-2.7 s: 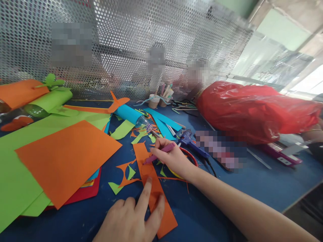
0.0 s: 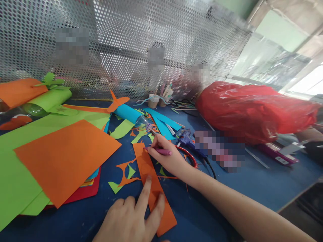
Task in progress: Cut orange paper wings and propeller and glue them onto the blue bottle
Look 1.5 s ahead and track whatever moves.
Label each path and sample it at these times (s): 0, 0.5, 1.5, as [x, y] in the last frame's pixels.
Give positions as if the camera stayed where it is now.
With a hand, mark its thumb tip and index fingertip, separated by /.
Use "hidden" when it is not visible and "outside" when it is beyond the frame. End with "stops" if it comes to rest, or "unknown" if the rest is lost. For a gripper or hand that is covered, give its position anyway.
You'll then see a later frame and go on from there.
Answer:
purple pen: [158, 151] [162, 152] [168, 147]
right hand: [150, 148]/[155, 149] [154, 151]/[159, 151] [158, 143]/[164, 147]

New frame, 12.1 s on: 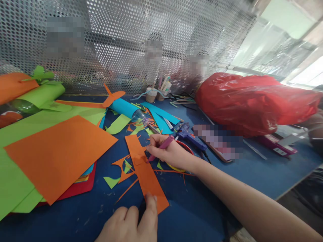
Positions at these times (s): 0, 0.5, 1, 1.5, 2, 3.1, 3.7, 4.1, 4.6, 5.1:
orange paper strip: hidden hidden [145, 172] [143, 177] [143, 177] [143, 177] [143, 177] [143, 177] [143, 177] [143, 181]
purple pen: [161, 149] [162, 150] [165, 144] [161, 127] [151, 147] [124, 168] [130, 163] [158, 123] stops
scissors with yellow and red handles: [174, 153] [174, 153] [174, 153] [174, 153] [174, 153] [174, 153] [174, 153] [174, 153] [166, 139] [162, 139]
clear pen cap: hidden hidden hidden [126, 151] [129, 155] [110, 173] [123, 167] hidden hidden hidden
right hand: [145, 148]/[157, 151] [148, 151]/[158, 153] [150, 137]/[158, 146] [159, 127]/[164, 132] [148, 143]/[155, 146] [131, 168]/[132, 166] [152, 146]/[149, 151] [167, 127]/[159, 125] [169, 145]/[177, 146] [167, 147]/[175, 148]

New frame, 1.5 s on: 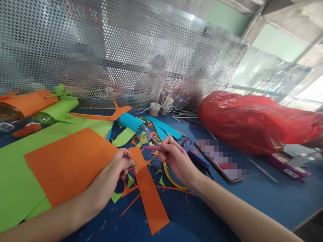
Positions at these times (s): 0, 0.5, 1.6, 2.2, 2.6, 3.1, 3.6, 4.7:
orange paper strip: [148, 190] [148, 190] [148, 190] [148, 190] [148, 190] [148, 190] [146, 195] [102, 150]
purple pen: [163, 149] [155, 165] [132, 181] [138, 178] [160, 140] stops
scissors with yellow and red handles: [168, 163] [168, 163] [168, 163] [168, 163] [168, 163] [168, 156] [164, 155] hidden
clear pen cap: [131, 165] [133, 169] [115, 186] [127, 181] hidden hidden hidden hidden
left hand: [128, 160]/[133, 161] [134, 169]/[140, 165] [119, 149]/[130, 158] [120, 147]/[129, 158] [141, 172]/[143, 175] [140, 176]/[132, 159] [137, 175]/[141, 159] [122, 129]/[125, 131]
right hand: [162, 144]/[165, 148] [151, 159]/[157, 162] [135, 182]/[135, 180] [155, 162]/[152, 166] [169, 142]/[162, 140] [171, 160]/[179, 161] [169, 163]/[177, 164] [162, 174]/[155, 181]

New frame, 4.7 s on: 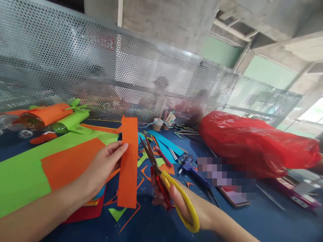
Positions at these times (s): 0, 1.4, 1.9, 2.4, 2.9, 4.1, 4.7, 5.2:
orange paper strip: [129, 162] [135, 169] [135, 169] [135, 170] [135, 172] [126, 168] [125, 169] [131, 167]
scissors with yellow and red handles: [158, 173] [153, 178] [153, 178] [154, 179] [153, 179] [151, 181] stops
left hand: [132, 144]/[133, 146] [135, 153]/[132, 156] [134, 152]/[134, 156] unknown
right hand: [166, 187]/[159, 196] [159, 204]/[152, 198] [159, 202]/[150, 196] [160, 202]/[150, 196] [160, 200]/[153, 197] [158, 203]/[158, 199] [156, 204]/[159, 200] [161, 202]/[158, 202]

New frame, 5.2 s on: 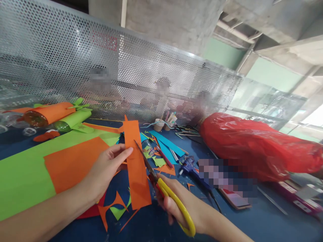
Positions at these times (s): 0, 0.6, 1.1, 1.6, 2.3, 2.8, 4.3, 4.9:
orange paper strip: [136, 165] [150, 179] [152, 184] [151, 186] [151, 185] [151, 185] [146, 186] [149, 187]
scissors with yellow and red handles: [155, 178] [162, 177] [163, 179] [163, 178] [164, 182] [163, 180] [158, 179] [160, 182]
left hand: [136, 148]/[136, 149] [145, 159]/[143, 165] [148, 160]/[144, 167] [147, 161]/[143, 170] [148, 162]/[145, 171] [147, 162]/[145, 170] [142, 155]/[143, 160] [147, 158]/[142, 170]
right hand: [163, 201]/[159, 201] [173, 205]/[144, 186] [173, 204]/[141, 180] [168, 203]/[139, 181] [167, 200]/[140, 177] [166, 199]/[145, 193] [166, 207]/[142, 191] [164, 212]/[142, 175]

